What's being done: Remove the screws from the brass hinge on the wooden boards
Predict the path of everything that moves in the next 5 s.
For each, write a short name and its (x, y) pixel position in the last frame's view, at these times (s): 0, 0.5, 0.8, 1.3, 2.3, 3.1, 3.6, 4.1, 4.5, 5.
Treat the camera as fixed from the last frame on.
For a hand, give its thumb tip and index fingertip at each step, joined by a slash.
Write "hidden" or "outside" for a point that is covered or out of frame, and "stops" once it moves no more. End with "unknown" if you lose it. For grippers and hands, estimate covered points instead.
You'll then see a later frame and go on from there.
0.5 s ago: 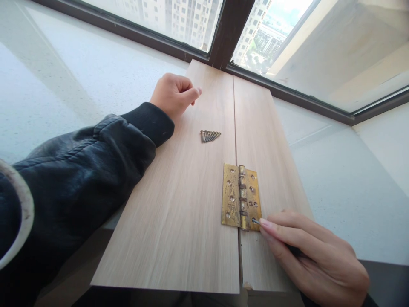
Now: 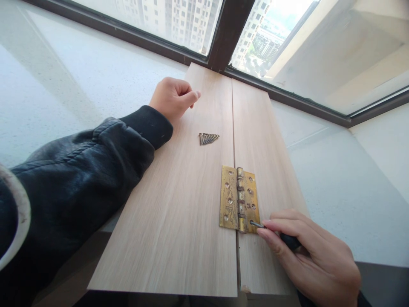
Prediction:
stubby black screwdriver: (288, 240) (277, 143) (242, 130) (236, 115) (296, 137) stops
single metal screw: (255, 223) (248, 155) (222, 140) (212, 132) (197, 142) stops
left hand: (199, 95)/(192, 109) (204, 106)/(190, 115) (215, 135)/(212, 128) (219, 125)/(214, 116) (199, 136)/(193, 136) (199, 131)/(193, 133) (198, 132)/(192, 134) (200, 131)/(194, 133) (201, 133)/(195, 135) (201, 135)/(195, 136)
right hand: (263, 226)/(263, 229) (251, 143)/(248, 148) (228, 132)/(225, 137) (216, 121)/(220, 120) (281, 131)/(283, 133) (276, 131)/(279, 135) stops

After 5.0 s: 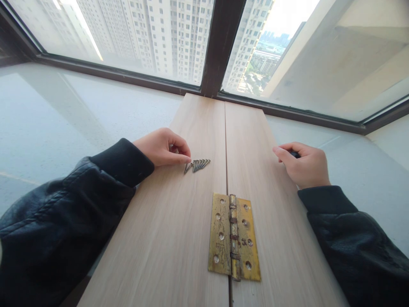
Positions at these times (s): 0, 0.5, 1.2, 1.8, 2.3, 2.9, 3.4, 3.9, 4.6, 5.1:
single metal screw: (186, 168) (184, 167) (187, 165) (188, 163) (191, 164) (195, 167) stops
left hand: (191, 161)/(187, 162) (187, 177)/(190, 164) (190, 176)/(191, 158) (193, 172)/(195, 159) (194, 174)/(193, 160) (198, 175)/(190, 172) (199, 176)/(198, 172) (197, 158)/(188, 159) (197, 150)/(183, 155) (190, 185)/(179, 176)
right hand: (274, 148)/(279, 153) (275, 150)/(276, 154) (275, 150)/(276, 154) (276, 150)/(276, 153) (275, 150)/(275, 153) (274, 150)/(274, 154) (273, 151)/(273, 155) (274, 153)/(283, 153) (270, 166)/(273, 167) (269, 165)/(274, 168)

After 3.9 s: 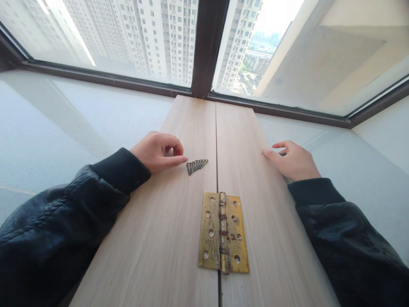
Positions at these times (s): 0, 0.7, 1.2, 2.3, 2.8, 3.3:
pair of light wooden boards: (204, 198) (205, 198) (205, 200) hidden outside outside
left hand: (187, 158)/(180, 160) (187, 151)/(174, 156) (180, 185)/(170, 177) unknown
right hand: (264, 150)/(273, 150) (260, 163)/(264, 164) (259, 162)/(265, 164) unknown

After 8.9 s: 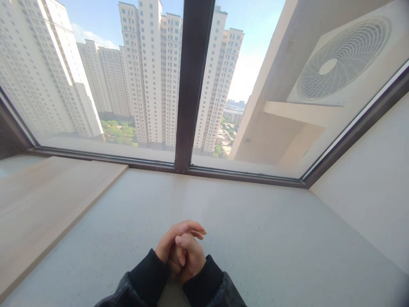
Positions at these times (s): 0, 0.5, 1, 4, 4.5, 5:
right hand: (172, 235)/(163, 237) (187, 226)/(181, 259) (186, 225)/(174, 246) (173, 276)/(155, 249) (152, 263)/(156, 241) (156, 268)/(156, 240)

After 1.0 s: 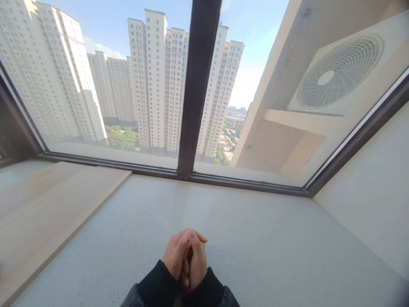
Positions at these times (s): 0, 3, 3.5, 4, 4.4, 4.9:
left hand: (189, 231)/(201, 241) (183, 239)/(187, 242) (191, 229)/(186, 243) (194, 237)/(185, 252) (194, 227)/(191, 242) (195, 229)/(190, 244)
right hand: (189, 233)/(177, 254) (179, 285)/(160, 257) (156, 272)/(159, 249) (161, 276)/(159, 248) (172, 249)/(171, 254) (170, 252)/(168, 251)

